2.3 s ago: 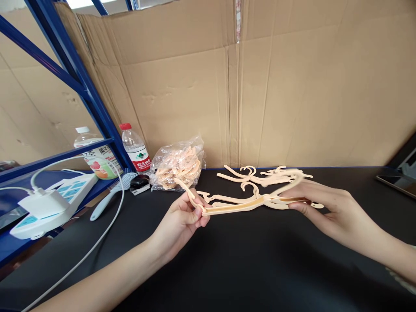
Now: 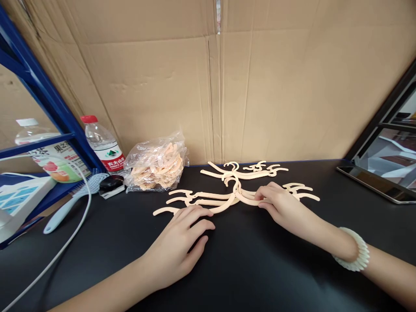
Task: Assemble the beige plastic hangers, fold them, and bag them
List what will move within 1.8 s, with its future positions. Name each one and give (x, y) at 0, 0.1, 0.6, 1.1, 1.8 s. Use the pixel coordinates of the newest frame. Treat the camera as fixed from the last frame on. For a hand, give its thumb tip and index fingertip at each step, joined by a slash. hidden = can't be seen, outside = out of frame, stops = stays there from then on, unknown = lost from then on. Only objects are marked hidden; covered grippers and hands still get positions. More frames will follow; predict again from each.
left hand: (202, 235)/(215, 232) (202, 236)/(217, 232) (205, 237)/(218, 230) (206, 233)/(216, 207) (198, 218)/(203, 194)
right hand: (263, 199)/(260, 207) (267, 201)/(265, 208) (273, 199)/(271, 206) (287, 179)/(276, 179) (295, 178)/(286, 172)

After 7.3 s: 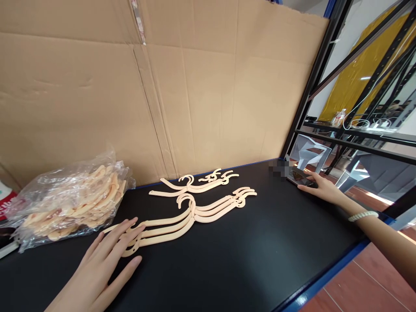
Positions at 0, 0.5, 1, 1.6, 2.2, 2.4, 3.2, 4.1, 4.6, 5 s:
beige plastic folding hanger: (183, 192) (183, 192) (183, 192) (183, 192) (183, 192) (183, 192) (188, 193) (199, 193) (207, 218) (208, 227)
beige hanger end piece: (214, 173) (214, 173) (214, 173) (214, 175) (214, 166) (179, 191) (120, 243) (88, 257) (88, 259) (92, 267)
left hand: (135, 259)/(144, 227) (136, 258)/(145, 226) (133, 257)/(144, 231) (129, 257)/(142, 233) (129, 266)/(142, 236) (129, 265)/(149, 243) (131, 260)/(133, 263) (122, 258)/(127, 252) (116, 262)/(114, 265) (117, 279)/(115, 283)
right hand: (299, 185)/(303, 172) (298, 185)/(304, 172) (285, 168)/(288, 159) (216, 173)/(211, 175) (216, 166)/(216, 169) (185, 190)/(187, 193) (202, 192)/(201, 194) (205, 201)/(200, 199) (201, 228)/(208, 240) (201, 240)/(203, 250)

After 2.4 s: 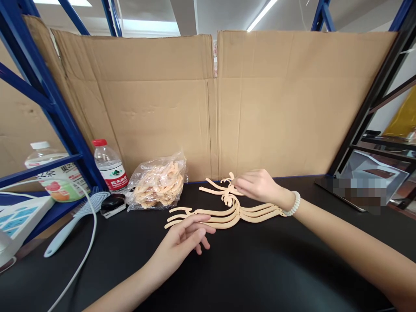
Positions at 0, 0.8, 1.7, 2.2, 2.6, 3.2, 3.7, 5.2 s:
beige plastic folding hanger: (222, 192) (229, 191) (246, 190) (256, 211) (258, 219) (257, 227) (257, 232) (249, 213)
beige hanger end piece: (231, 185) (196, 212) (179, 215) (181, 215) (186, 220) (187, 225) (186, 224) (186, 229)
left hand: (207, 227)/(211, 219) (206, 225)/(202, 230) (199, 222)/(198, 221) (198, 222)/(194, 226) (202, 233)/(198, 236) (201, 241)/(193, 240) (202, 243)/(192, 241) (219, 292)/(229, 292)
right hand: (237, 185)/(236, 188) (244, 191)/(243, 193) (255, 196)/(249, 194) (257, 215)/(261, 228) (258, 225)/(257, 234) (258, 233)/(251, 237) (255, 236)/(251, 244) (246, 215)/(247, 217)

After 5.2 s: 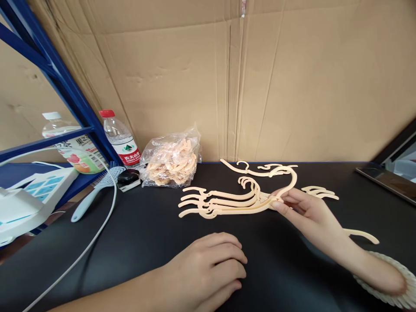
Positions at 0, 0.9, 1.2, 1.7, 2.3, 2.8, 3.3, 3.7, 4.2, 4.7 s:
beige plastic folding hanger: (274, 200) (260, 208) (258, 206) (261, 207) (260, 206) (263, 202) stops
beige hanger end piece: (200, 211) (198, 202) (201, 202) (202, 205) hidden hidden (210, 203) stops
left hand: (240, 284)/(252, 286) (229, 256)/(241, 228) (230, 259)/(243, 226) (229, 255)/(242, 220) (219, 229)/(222, 198) (216, 221)/(223, 194) (215, 220)/(221, 192) (210, 212)/(214, 185) (208, 204)/(211, 182) (209, 206)/(214, 186)
right hand: (273, 202)/(272, 205) (262, 208)/(263, 205) (264, 204)/(265, 207) (266, 212)/(263, 186) (265, 212)/(265, 186) (268, 204)/(265, 183) unknown

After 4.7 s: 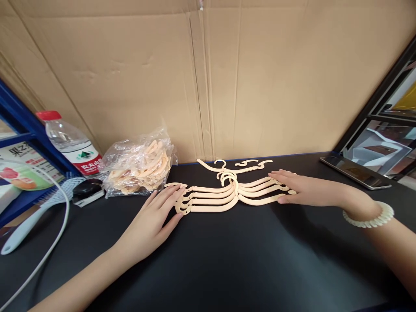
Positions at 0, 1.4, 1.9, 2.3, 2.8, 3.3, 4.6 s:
beige plastic folding hanger: (224, 169) (224, 169) (224, 169) (224, 169) (224, 169) (223, 169) (257, 183)
beige hanger end piece: (246, 162) (246, 162) (235, 159) (218, 151) (164, 205) (159, 197) (164, 204)
left hand: (181, 213)/(186, 190) (184, 213)/(190, 189) (184, 215)/(190, 192) (183, 221)/(190, 197) (184, 212)/(185, 218) (178, 204)/(179, 209) (187, 213)/(186, 214)
right hand: (275, 199)/(267, 177) (256, 166)/(252, 159) (237, 161)/(230, 163) (233, 147)/(231, 142) (200, 194)/(201, 193) (239, 172)/(240, 174) (262, 194)/(263, 200)

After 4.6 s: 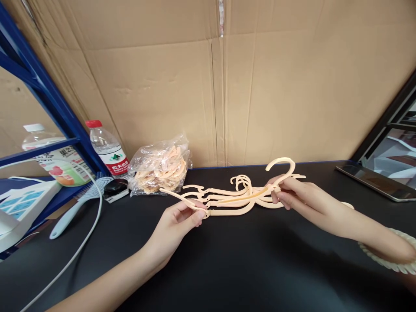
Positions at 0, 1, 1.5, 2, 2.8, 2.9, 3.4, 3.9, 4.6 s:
beige plastic folding hanger: (273, 186) (274, 207) (271, 215) (267, 212) (269, 215) (269, 215) (270, 208) (269, 203) (283, 176)
beige hanger end piece: (187, 201) (195, 207) (193, 209) (188, 208) (181, 210) (180, 211) (178, 217) (178, 216) (197, 187)
left hand: (207, 211)/(206, 213) (211, 228)/(207, 229) (210, 231)/(202, 233) (211, 225)/(202, 230) (207, 223)/(200, 228) (207, 223)/(199, 227) (209, 224)/(204, 226) (210, 221)/(203, 223) (217, 242)/(222, 247)
right hand: (279, 197)/(279, 203) (276, 213)/(264, 210) (277, 223)/(260, 219) (271, 219)/(260, 221) (273, 221)/(263, 221) (272, 220)/(263, 220) (272, 217)/(266, 216) (271, 211)/(270, 214) (282, 178)/(283, 176)

